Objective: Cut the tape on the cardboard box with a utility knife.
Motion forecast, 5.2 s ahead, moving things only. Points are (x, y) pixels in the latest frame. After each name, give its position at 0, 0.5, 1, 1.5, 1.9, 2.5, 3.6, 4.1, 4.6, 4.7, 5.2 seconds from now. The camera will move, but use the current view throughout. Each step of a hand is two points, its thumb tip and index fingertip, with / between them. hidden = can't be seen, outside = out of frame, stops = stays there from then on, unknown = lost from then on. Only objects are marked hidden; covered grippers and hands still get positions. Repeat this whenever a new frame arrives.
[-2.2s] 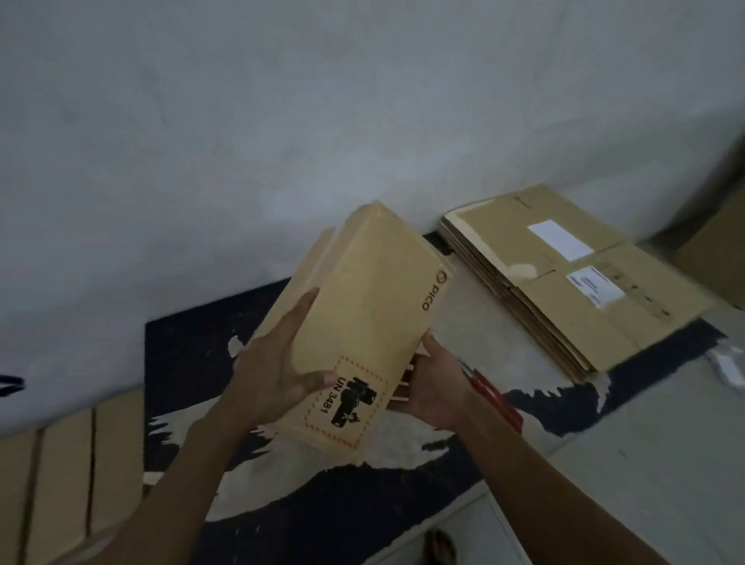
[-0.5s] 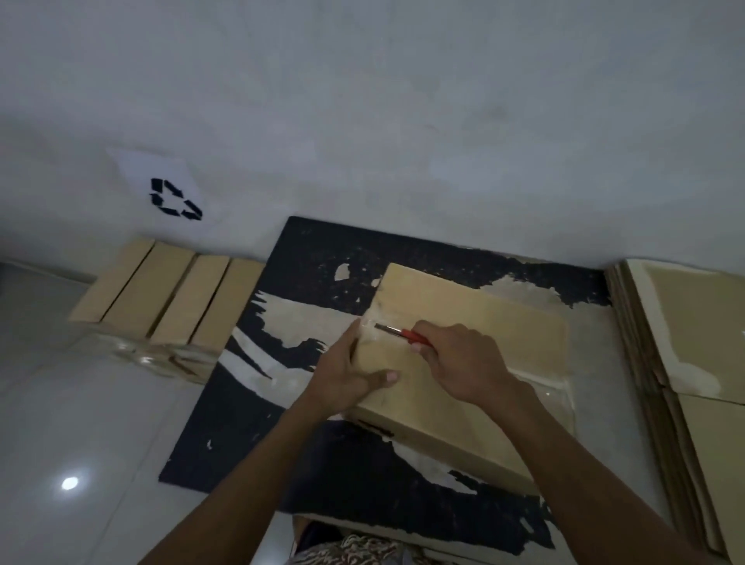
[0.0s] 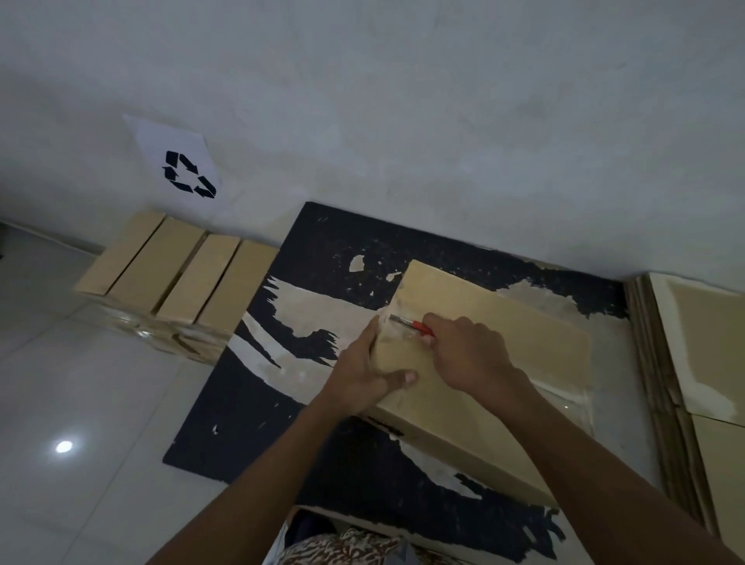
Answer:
brown PICO cardboard box: (480, 375) (487, 379) (483, 377) (478, 377) (476, 377) (479, 379) (464, 337) (464, 345) stops
red utility knife: (421, 328) (456, 340) (473, 356) (572, 400) (650, 436) (665, 449) (539, 444) (542, 452) (547, 484) (541, 479) (552, 467)
left hand: (414, 376)/(383, 318) (420, 357)/(375, 317) (421, 351)/(370, 313) (425, 352)/(374, 317) (422, 352)/(377, 318) (420, 352)/(382, 316) (447, 420)/(459, 339) (481, 430)/(451, 355) (470, 426)/(442, 363) (462, 417)/(441, 363) (451, 412)/(440, 364)
right hand: (426, 329)/(427, 326) (428, 340)/(422, 318) (454, 347)/(443, 335) (542, 381)/(529, 378) (622, 415)/(614, 417) (643, 429)/(636, 434) (516, 464)/(517, 433) (511, 443)/(512, 441) (505, 453)/(509, 452) (496, 446)/(504, 447) (514, 440)/(515, 430)

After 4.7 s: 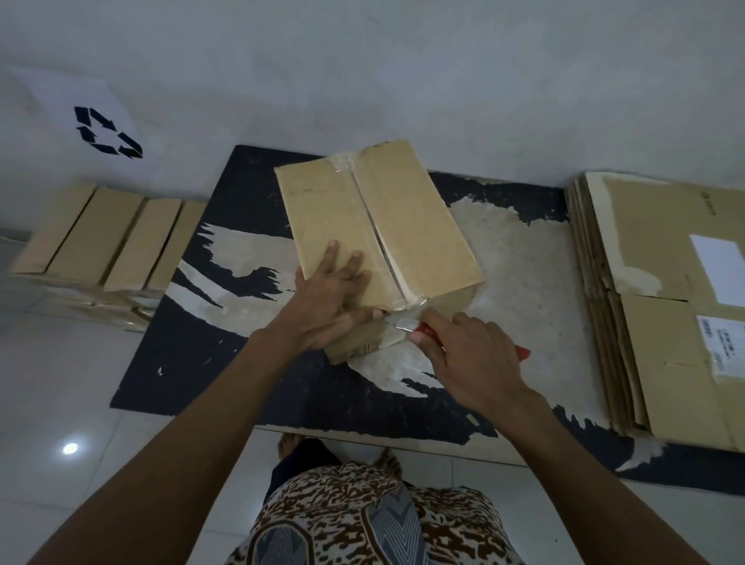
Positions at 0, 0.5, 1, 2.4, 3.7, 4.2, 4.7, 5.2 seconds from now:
brown PICO cardboard box: (375, 245) (378, 244) (376, 238) (374, 252) (397, 264) (382, 263) (399, 273) (404, 261)
red utility knife: (435, 334) (448, 325) (449, 325) (453, 307) (497, 331) (511, 252) (494, 344) (432, 374)
left hand: (384, 311)/(367, 270) (373, 308)/(366, 270) (403, 256)/(386, 271) (384, 278)/(329, 219) (330, 245)/(275, 195) (313, 272)/(280, 250) (376, 402)/(364, 291) (376, 320)/(359, 274)
right hand: (413, 328)/(426, 333) (429, 320)/(439, 318) (430, 318)/(442, 322) (426, 299)/(451, 323) (466, 329)/(479, 346) (464, 261)/(503, 258) (463, 325)/(497, 329) (399, 368)/(417, 360)

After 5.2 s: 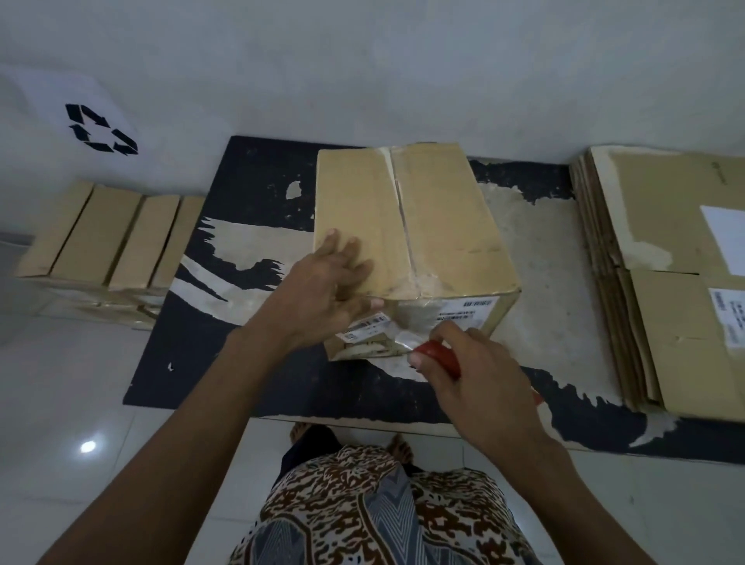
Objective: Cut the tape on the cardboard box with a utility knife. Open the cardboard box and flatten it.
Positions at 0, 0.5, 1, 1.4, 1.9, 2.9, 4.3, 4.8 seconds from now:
red utility knife: (442, 358) (436, 325) (456, 312) (455, 343) (457, 352) (460, 342) hidden hidden
left hand: (384, 306)/(364, 261) (378, 282)/(365, 247) (387, 283)/(369, 253) (365, 319)/(368, 280) (422, 271)/(404, 287) (441, 240)/(437, 257) (437, 206)/(400, 253) (291, 258)/(295, 281)
right hand: (409, 352)/(426, 344) (409, 316)/(424, 315) (434, 304)/(450, 306) (430, 335)/(450, 332) (433, 345)/(451, 342) (443, 335)/(459, 321) (447, 330)/(464, 263) (568, 284)/(561, 277)

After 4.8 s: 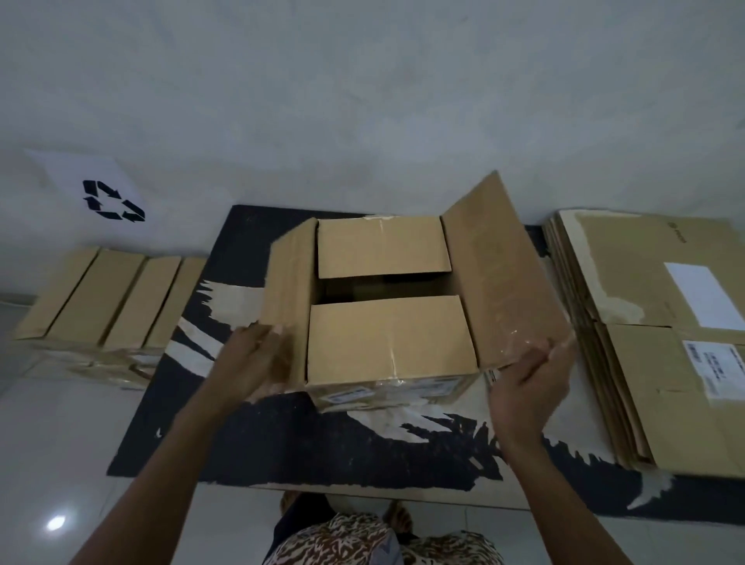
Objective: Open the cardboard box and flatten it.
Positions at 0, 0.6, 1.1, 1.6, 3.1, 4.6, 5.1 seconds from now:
brown PICO cardboard box: (390, 309) (393, 307) (384, 307) (378, 312) (380, 322) (324, 277) (323, 278)
left hand: (284, 324)/(288, 344) (308, 303)/(334, 321) (388, 267)/(370, 289) (387, 390)/(389, 383) (404, 221)/(397, 222) (285, 239)/(313, 253) (308, 235)/(306, 239)
right hand: (541, 345)/(535, 338) (485, 367)/(466, 374) (498, 336)/(483, 351) (464, 348)/(476, 350) (450, 329)/(471, 289) (327, 284)/(361, 250) (331, 262)/(400, 259)

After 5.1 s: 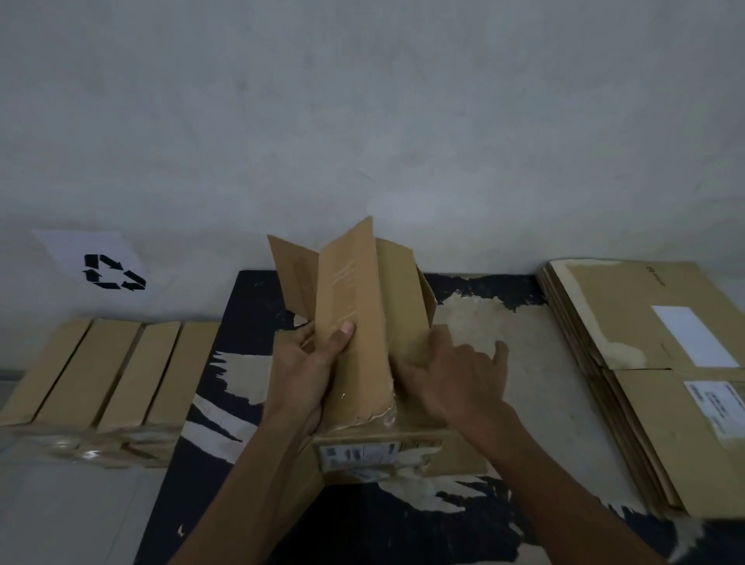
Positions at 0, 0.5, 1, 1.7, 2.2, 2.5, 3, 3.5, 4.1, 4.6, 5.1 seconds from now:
brown PICO cardboard box: (367, 361) (362, 355) (372, 350) (373, 357) (364, 376) (365, 373) (367, 375) (366, 375) (368, 374) (360, 375) (366, 380)
left hand: (353, 322)/(345, 321) (332, 306)/(306, 305) (347, 298)/(350, 303) (316, 329)/(303, 317) (294, 333)/(308, 325) (300, 351)/(300, 325) (351, 432)/(343, 403) (352, 440)/(336, 411) (357, 433)/(324, 383) (348, 396)/(328, 383) (352, 353)/(342, 327)
right hand: (386, 354)/(431, 332) (473, 365)/(491, 394) (427, 370)/(412, 375) (423, 353)/(452, 343) (360, 428)/(384, 375) (358, 433)/(383, 371) (366, 428)/(390, 397) (366, 440)/(388, 405) (363, 439)/(387, 408) (362, 389)/(386, 357) (374, 336)/(390, 324)

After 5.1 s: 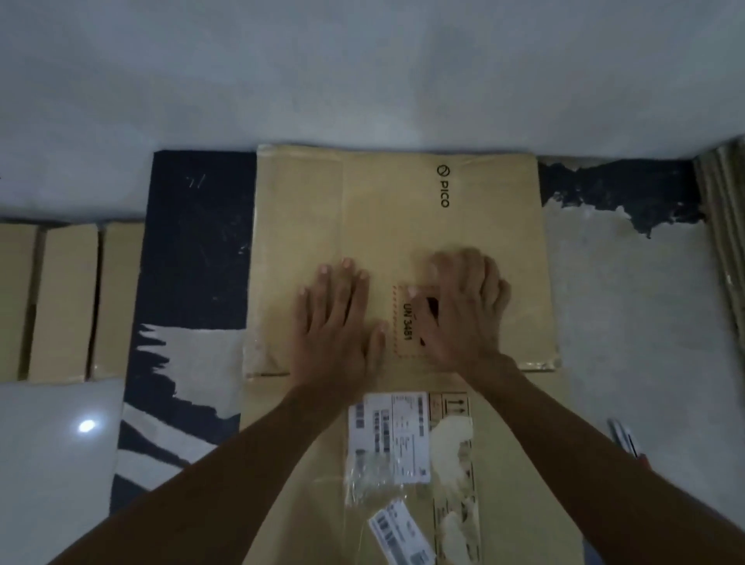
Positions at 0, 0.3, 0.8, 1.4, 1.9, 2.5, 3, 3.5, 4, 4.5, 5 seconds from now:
brown PICO cardboard box: (402, 367) (404, 347) (404, 336) (408, 340) (404, 356) (403, 377) (423, 445) outside outside outside outside
left hand: (378, 321)/(356, 271) (378, 321)/(356, 274) (380, 199)/(359, 155) (328, 274)/(286, 242) (355, 312)/(311, 275) (309, 339)/(235, 350) (243, 381)/(237, 371) (602, 526)/(582, 520) outside outside outside
right hand: (415, 289)/(439, 260) (395, 220)/(421, 175) (396, 223)/(421, 172) (426, 224)/(466, 173) (446, 258)/(473, 218) (499, 341)/(547, 337) (610, 385)/(613, 377) outside outside outside outside

